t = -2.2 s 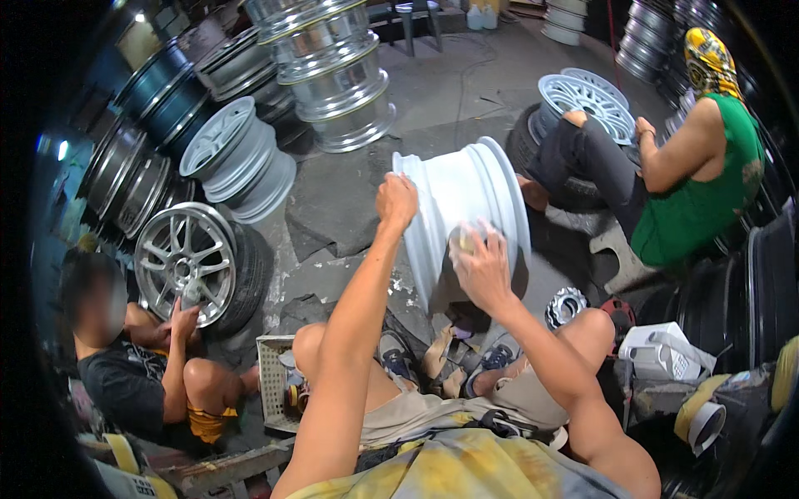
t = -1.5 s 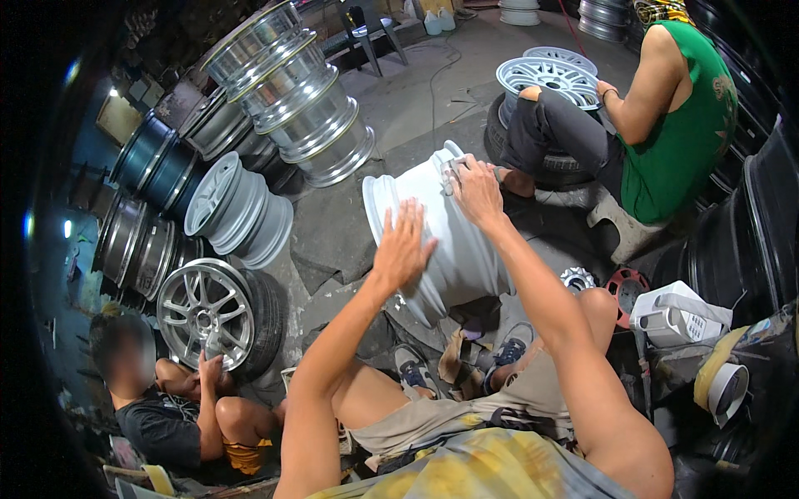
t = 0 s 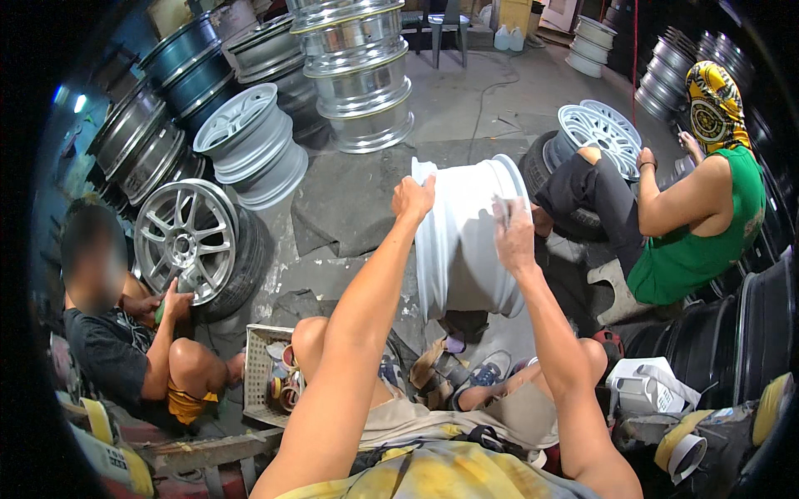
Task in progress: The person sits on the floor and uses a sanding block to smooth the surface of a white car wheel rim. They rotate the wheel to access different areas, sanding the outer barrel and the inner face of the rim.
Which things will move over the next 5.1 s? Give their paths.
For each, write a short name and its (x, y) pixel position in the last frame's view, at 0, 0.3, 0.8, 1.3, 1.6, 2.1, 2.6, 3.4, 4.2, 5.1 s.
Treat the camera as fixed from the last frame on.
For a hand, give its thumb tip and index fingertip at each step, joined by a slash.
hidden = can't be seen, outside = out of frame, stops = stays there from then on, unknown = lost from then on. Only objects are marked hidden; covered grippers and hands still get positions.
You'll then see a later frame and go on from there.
folded light gray sandpaper: (504, 211) (478, 226) (480, 216) (482, 220) (482, 216) (469, 228) (470, 234) (480, 240) (479, 266) (462, 334)
left hand: (432, 178)/(409, 182) (442, 183)/(415, 189) (444, 186)/(420, 194) (446, 189)/(420, 198) (445, 189)/(419, 198) (444, 192)/(419, 199) (443, 195)/(418, 201) (444, 189)/(422, 196) (445, 189)/(424, 197) (433, 188)/(409, 199)
right hand: (490, 213)/(495, 210) (478, 227)/(483, 216) (472, 211)/(483, 212) (473, 215)/(487, 216) (471, 215)/(484, 218) (463, 223)/(474, 227) (464, 228)/(474, 230) (468, 229)/(486, 231) (469, 264)/(487, 268) (450, 352)/(450, 349)

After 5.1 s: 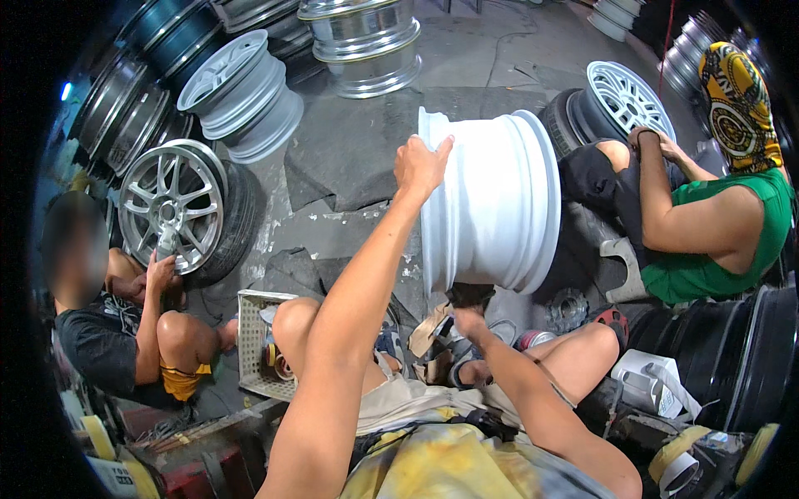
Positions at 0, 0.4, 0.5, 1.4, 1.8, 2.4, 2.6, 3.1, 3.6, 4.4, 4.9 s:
folded light gray sandpaper: (471, 305) (460, 330) stops
purple sandpaper disc: (450, 308) (451, 305) (463, 291) (496, 258) (502, 248) (495, 224) (490, 212) (486, 216) (493, 212) (504, 212) (502, 233)
left hand: (448, 141)/(419, 151) (454, 134)/(423, 144) (455, 135)/(425, 144) (473, 198)/(423, 156) (449, 145)/(417, 146) (436, 128)/(427, 142) (436, 131)/(428, 145) (437, 136)/(428, 150) stops
right hand: (455, 315)/(455, 312) (454, 305)/(456, 304) (465, 290)/(467, 290) (499, 245)/(494, 254) (513, 243)/(509, 244) (487, 213)/(498, 225) (483, 203)/(495, 216) (482, 202)/(491, 216) (484, 205)/(498, 217) (497, 204)/(511, 220) (492, 224)/(506, 239)

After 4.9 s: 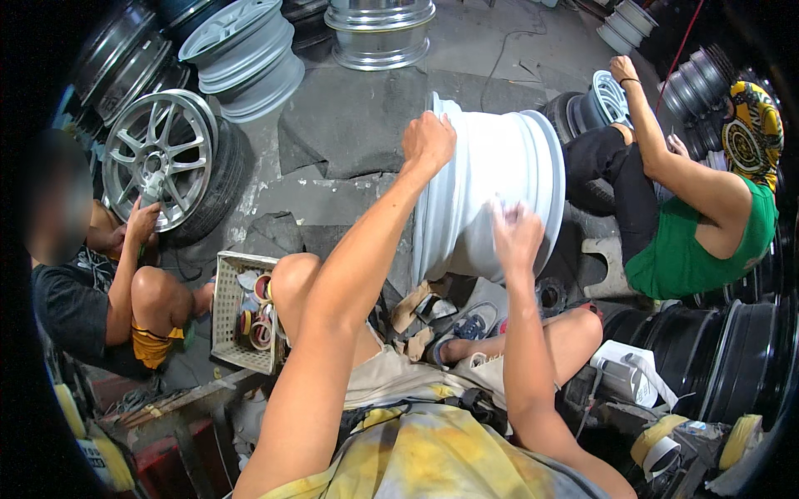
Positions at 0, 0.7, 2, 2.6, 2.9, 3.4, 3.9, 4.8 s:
purple sandpaper disc: (506, 210) (490, 235) (510, 226) (503, 233) (498, 236) (504, 176) (496, 207) (504, 210)
left hand: (447, 117)/(435, 128) (442, 118)/(430, 128) (442, 120)/(430, 130) (442, 120)/(431, 131) (441, 121)/(430, 131) (445, 124)/(432, 134) (441, 122)/(429, 134) (442, 101)/(432, 114)
right hand: (494, 202)/(505, 219) (482, 220)/(488, 236) (502, 210)/(509, 229) (496, 217)/(505, 233) (491, 221)/(501, 237) (492, 179)/(501, 193) (484, 194)/(495, 209) (499, 218)/(504, 197)

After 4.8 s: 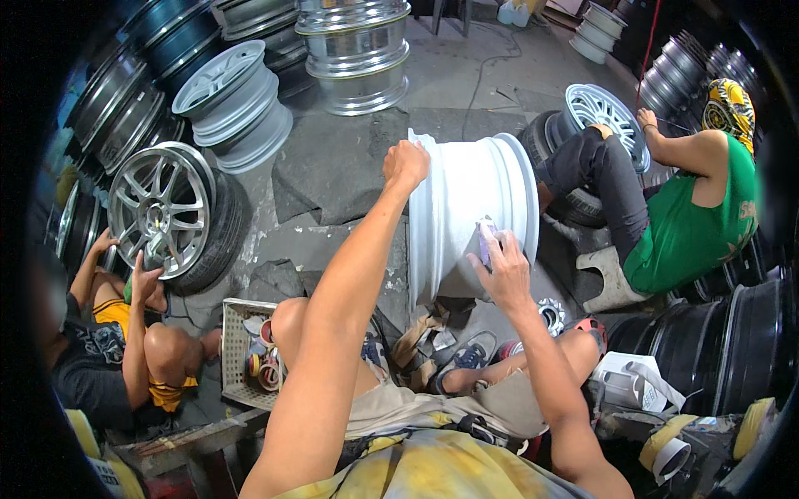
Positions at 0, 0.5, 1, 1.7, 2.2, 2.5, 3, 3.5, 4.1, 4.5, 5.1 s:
purple sandpaper disc: (487, 242) (457, 217) (458, 167) (478, 224) (464, 216) (466, 222) hidden hidden hidden hidden hidden
dark sanding block: hidden hidden hidden hidden hidden hidden hidden (431, 343) (503, 201) (454, 268) (518, 258)
left hand: (420, 143)/(412, 155) (418, 142)/(411, 155) (418, 147)/(410, 161) (422, 136)/(413, 146) (423, 136)/(415, 143) (423, 135)/(417, 139) (421, 134)/(414, 138) (422, 138)/(416, 149) (422, 139)/(412, 152) stops
right hand: (483, 250)/(485, 229) (453, 224)/(452, 206) (446, 179)/(448, 168) (473, 226)/(471, 202) (461, 219)/(459, 195) (462, 232)/(461, 207) (443, 326)/(453, 326) (423, 345)/(433, 344) (497, 223)/(507, 220) (453, 296)/(447, 283) (517, 268)/(518, 250)

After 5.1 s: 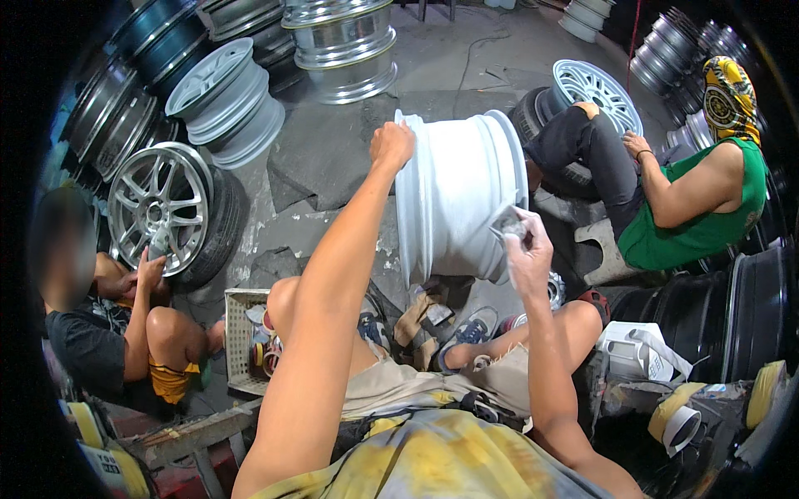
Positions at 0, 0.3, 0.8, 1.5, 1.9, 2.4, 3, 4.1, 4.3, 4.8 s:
white car wheel rim: (461, 197) (464, 196) (466, 196) (465, 184) (469, 183) (467, 180) (460, 181) (470, 183) (461, 186) (462, 183)
dark sanding block: (508, 225) (480, 192) (475, 198) (482, 186) (469, 148) (470, 137) (455, 180) (459, 127) (452, 193) (460, 195)
left hand: (405, 122)/(397, 135) (407, 126)/(401, 140) (411, 123)/(401, 138) (422, 164)/(397, 158) (419, 125)/(411, 137) (416, 120)/(409, 132) (407, 125)/(401, 138) (418, 129)/(410, 140) (406, 130)/(400, 143) (409, 126)/(403, 139)
right hand: (508, 234)/(508, 216) (471, 209)/(480, 202) (460, 207)/(470, 193) (479, 192)/(478, 166) (462, 158)/(459, 140) (458, 146)/(461, 129) (444, 193)/(444, 170) (445, 140)/(447, 128) (442, 200)/(440, 177) (452, 210)/(449, 184)

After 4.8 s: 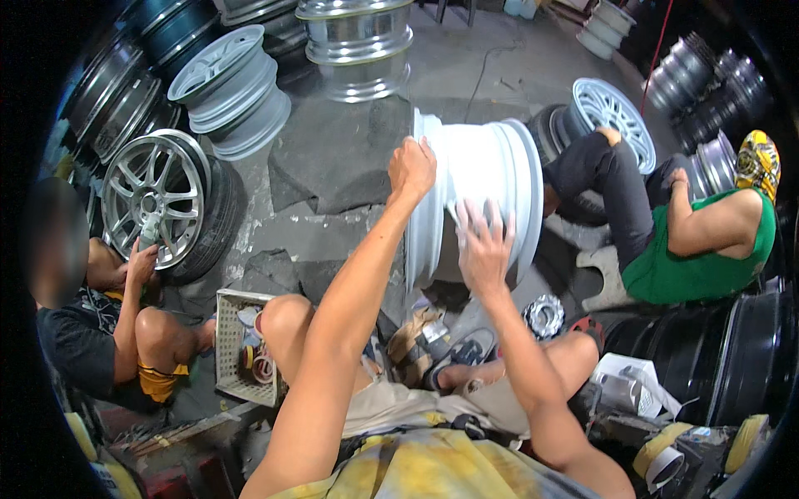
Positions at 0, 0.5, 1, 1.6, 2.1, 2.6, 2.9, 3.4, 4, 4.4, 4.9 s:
white car wheel rim: (474, 203) (474, 206) (478, 206) (480, 207) (473, 219) (475, 233) (481, 232) (477, 226) (480, 223) (476, 207) (473, 204)
dark sanding block: (472, 218) (482, 207) (474, 190) (472, 157) (435, 330) (431, 344) (432, 346) (432, 344) (432, 346) (432, 349) (426, 357)
left hand: (424, 138)/(416, 151) (422, 146)/(414, 158) (427, 147)/(419, 159) (429, 144)/(419, 156) (421, 175)/(408, 180) (469, 261)/(463, 211) (461, 305)/(463, 260) (468, 248)/(466, 201) (471, 287)/(458, 271) (420, 154)/(416, 171) (423, 136)/(425, 159)
right hand: (462, 233)/(461, 207) (470, 219)/(470, 192) (461, 203)/(462, 179) (463, 166)/(464, 148) (434, 335)/(435, 330) (434, 350)/(438, 342) (432, 337)/(433, 336) (434, 348)/(442, 345) (434, 349)/(439, 347) (436, 350)/(443, 346) (424, 360)/(427, 351)

